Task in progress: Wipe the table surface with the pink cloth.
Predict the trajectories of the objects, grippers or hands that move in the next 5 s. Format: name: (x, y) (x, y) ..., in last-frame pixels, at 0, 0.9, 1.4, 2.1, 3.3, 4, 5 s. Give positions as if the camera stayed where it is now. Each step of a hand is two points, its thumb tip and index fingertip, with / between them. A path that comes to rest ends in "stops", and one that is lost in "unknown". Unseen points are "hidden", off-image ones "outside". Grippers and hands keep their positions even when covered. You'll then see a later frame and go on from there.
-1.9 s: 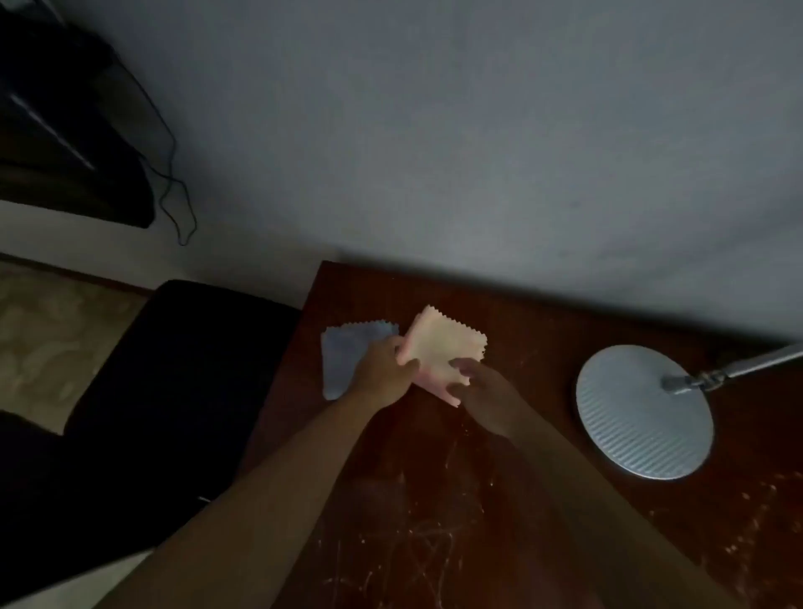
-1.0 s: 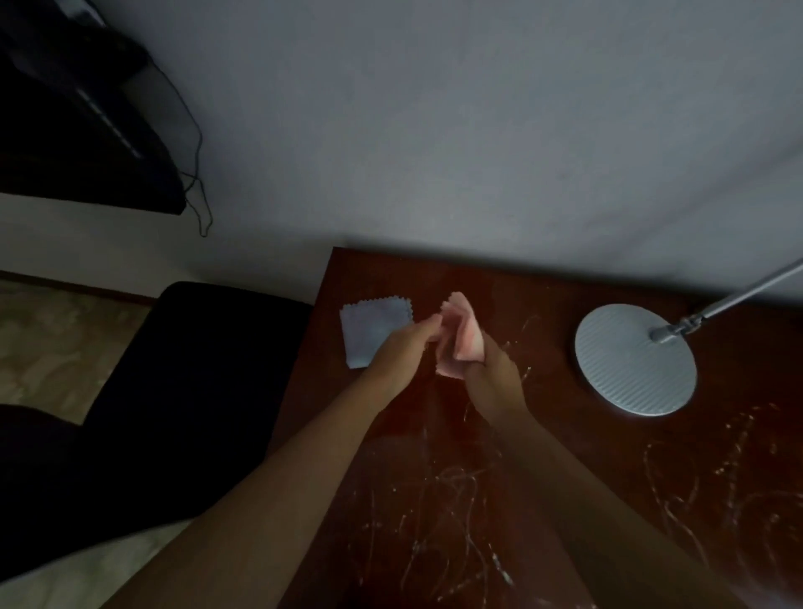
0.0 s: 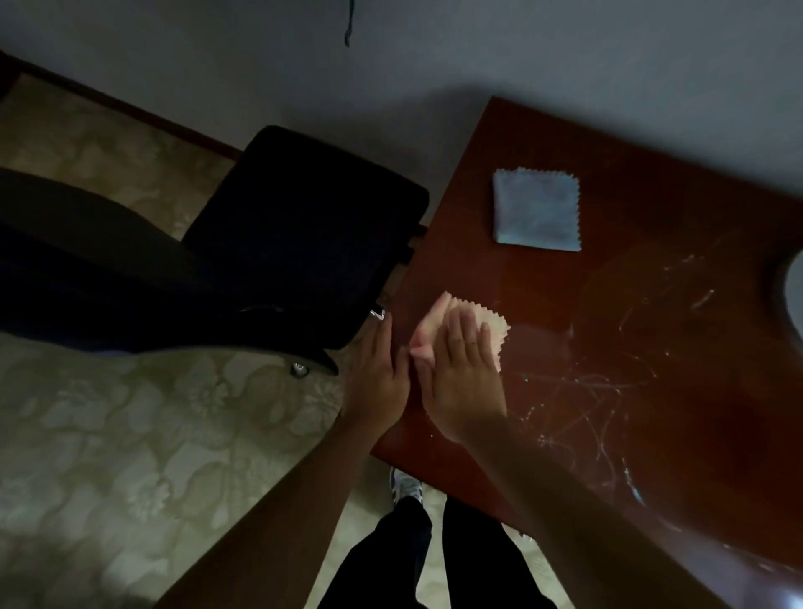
pink cloth: (462, 334) (474, 305) (446, 405) (468, 407) (513, 402) (570, 326) (513, 469)
left hand: (403, 343)/(385, 312) (393, 339)/(384, 306) (404, 350)/(383, 311) (408, 359)/(384, 316) (458, 374)/(463, 341) (487, 369)/(477, 333) (478, 373)/(475, 348)
right hand: (420, 357)/(447, 323) (439, 310)/(454, 278) (405, 415)/(416, 379) (435, 409)/(440, 377) (475, 396)/(485, 366) (552, 311)/(556, 294) (473, 474)/(476, 439)

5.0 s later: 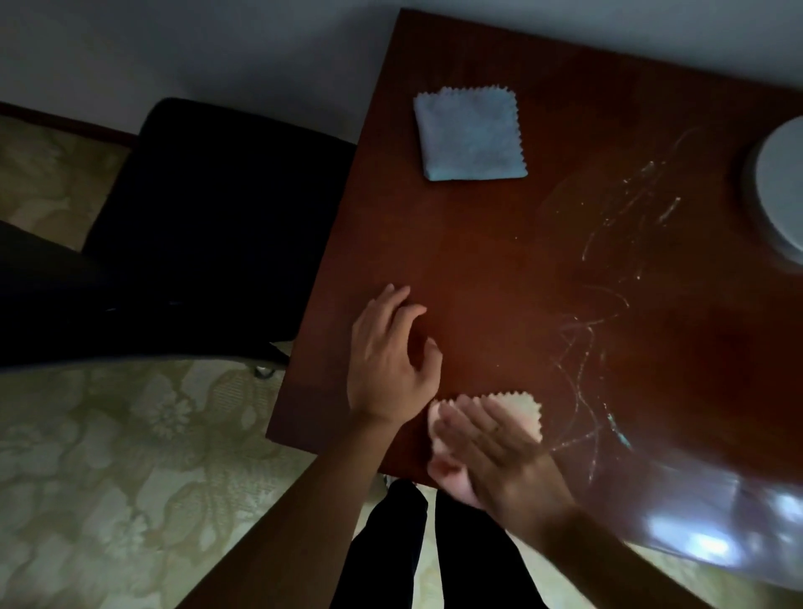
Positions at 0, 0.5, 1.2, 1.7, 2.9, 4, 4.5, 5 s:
pink cloth: (483, 439) (547, 418) (576, 425) (583, 395) (565, 425) (607, 389) (639, 363) (690, 310)
left hand: (428, 336)/(422, 309) (505, 324)/(508, 293) (520, 335)/(508, 297) (519, 335)/(509, 296) (515, 331)/(508, 300) (510, 328)/(507, 300) (518, 331)/(509, 302) (524, 333)/(507, 301)
right hand: (439, 454)/(438, 413) (503, 415)/(505, 386) (523, 431)/(535, 392) (548, 385)/(554, 359) (515, 417)/(532, 385) (564, 371)/(590, 344) (607, 350)/(627, 322) (673, 283)/(682, 267)

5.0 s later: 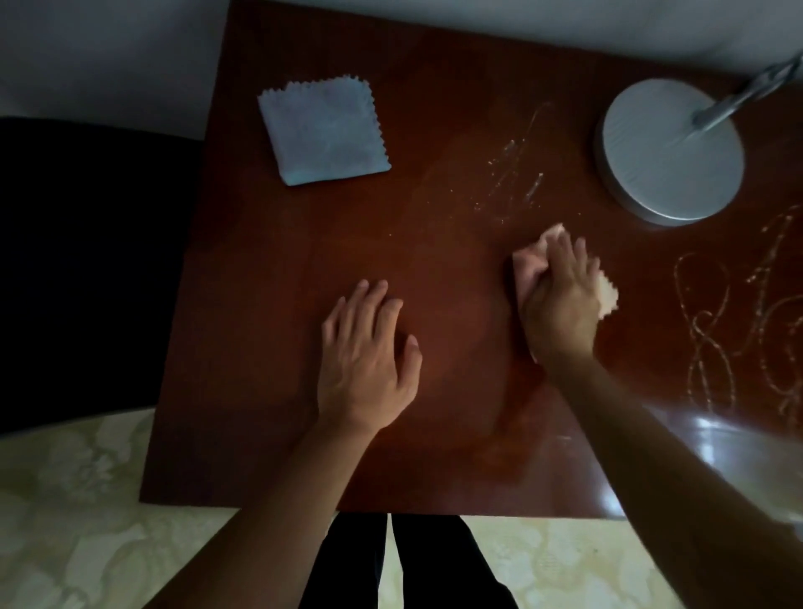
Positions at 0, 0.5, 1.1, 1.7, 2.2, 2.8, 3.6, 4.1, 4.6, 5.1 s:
pink cloth: (561, 283) (556, 301) (555, 206) (548, 156) (513, 200) (501, 201) (492, 147) (487, 187) (441, 259) (327, 384)
left hand: (407, 333)/(391, 301) (400, 330)/(388, 307) (476, 276)/(467, 242) (487, 275)/(475, 245) (481, 270)/(471, 243) (476, 266)/(461, 238) (472, 261)/(459, 232) (387, 296)/(372, 274) (307, 329)/(299, 305) (240, 350)/(253, 337)
right hand: (539, 260)/(552, 241) (540, 299)/(534, 267) (533, 198)/(532, 177) (519, 149)/(523, 133) (483, 216)/(477, 180) (471, 217)/(465, 182) (465, 141)/(463, 126) (463, 182)/(460, 153) (421, 239)/(406, 236) (282, 399)/(284, 369)

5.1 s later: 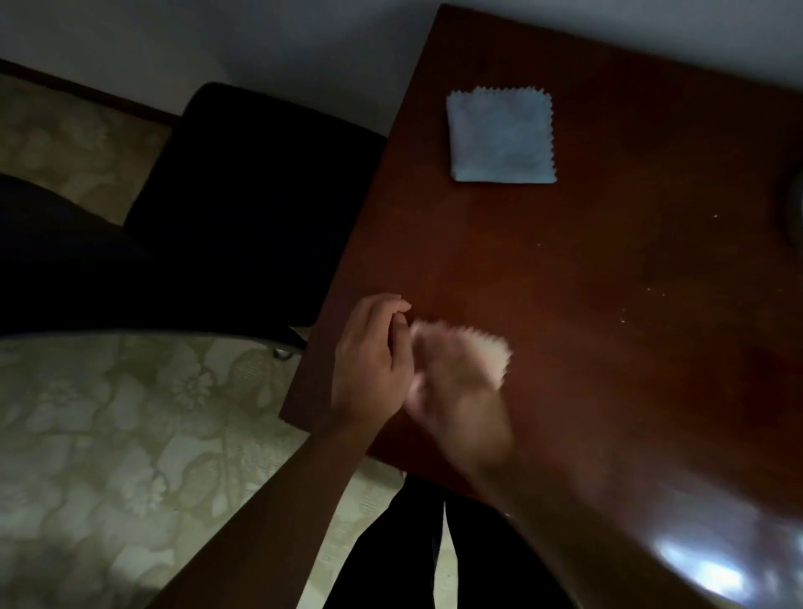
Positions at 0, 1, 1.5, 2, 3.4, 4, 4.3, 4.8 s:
pink cloth: (457, 367) (409, 392) (680, 312) (679, 283) (609, 311) (482, 502) (565, 339) (492, 432)
left hand: (395, 315)/(403, 307) (345, 356)/(362, 347) (535, 362)/(542, 351) (525, 378)/(529, 362) (497, 386)/(500, 360) (414, 404)/(426, 385) (423, 413)/(435, 394) (422, 374)/(434, 355)
right hand: (416, 368)/(420, 342) (377, 397)/(390, 357) (638, 285)/(649, 281) (646, 266)/(651, 251) (609, 294)/(585, 271) (478, 506)/(452, 455) (569, 325)/(559, 299) (494, 401)/(474, 389)

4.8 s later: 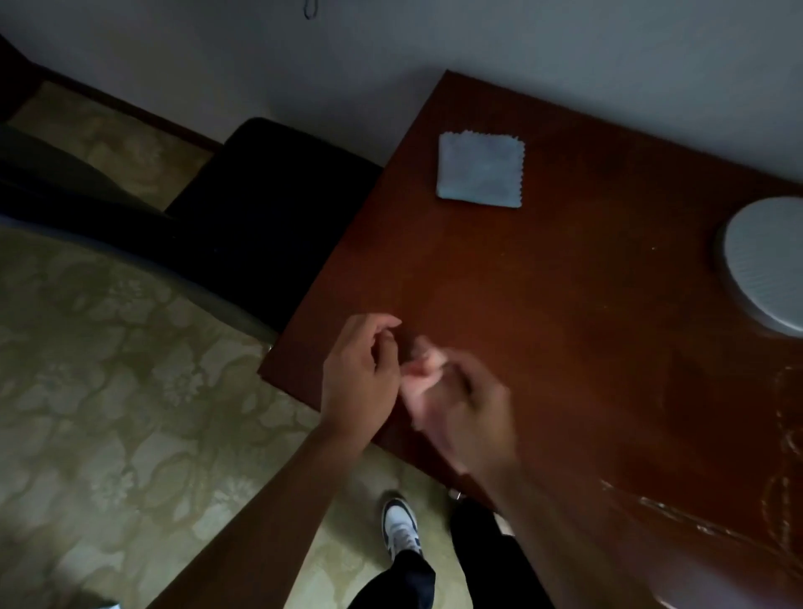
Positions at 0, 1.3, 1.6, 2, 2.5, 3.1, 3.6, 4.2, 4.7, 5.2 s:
pink cloth: (439, 396) (448, 351) (438, 413) (580, 445) (763, 500) (694, 495) (707, 517) (791, 589) outside outside
left hand: (383, 333)/(397, 321) (403, 339)/(407, 330) (410, 387)/(419, 378) (532, 430)/(537, 414) (655, 470)/(628, 428) (651, 463)/(629, 427) (653, 464)/(629, 431) (758, 493)/(755, 468) (779, 501)/(744, 457) (772, 497)/(736, 453)
right hand: (444, 369)/(427, 355) (412, 358)/(413, 334) (402, 425)/(405, 393) (550, 439)/(564, 412) (750, 483)/(755, 460) (673, 478)/(691, 457) (683, 495)/(700, 475) (744, 554)/(749, 530) (785, 506)/(798, 480) outside

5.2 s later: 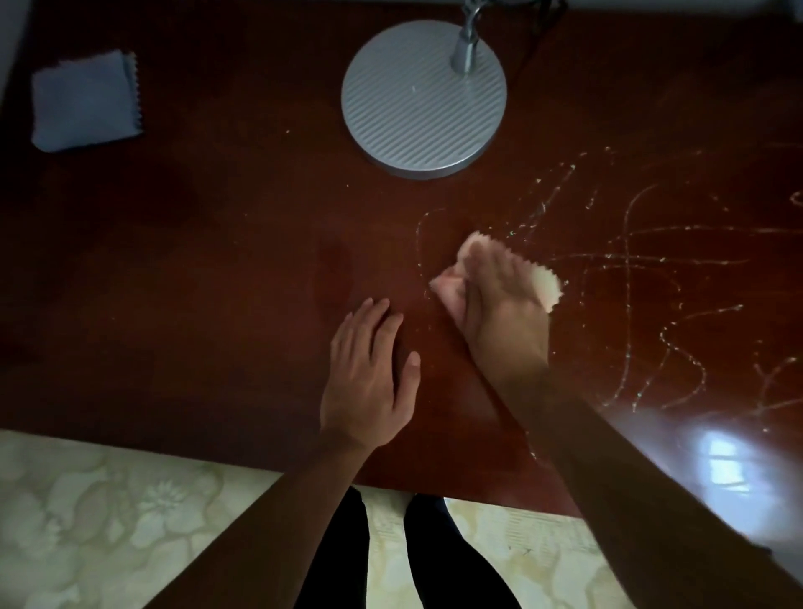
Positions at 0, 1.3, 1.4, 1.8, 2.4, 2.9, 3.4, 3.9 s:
pink cloth: (494, 286) (444, 291) (453, 329) (435, 248) (420, 292) (427, 315) (471, 376) (630, 363)
left hand: (409, 349)/(393, 316) (417, 352)/(397, 309) (416, 354)/(398, 311) (411, 351)/(396, 311) (383, 349)/(379, 309) (361, 306)/(376, 289) (416, 358)/(427, 353) (530, 375)/(514, 347)
right hand: (453, 275)/(478, 251) (418, 281)/(418, 265) (422, 329)/(421, 307) (413, 232)/(406, 221) (396, 280)/(391, 267) (387, 310)/(397, 290) (427, 396)/(430, 373) (583, 359)/(607, 333)

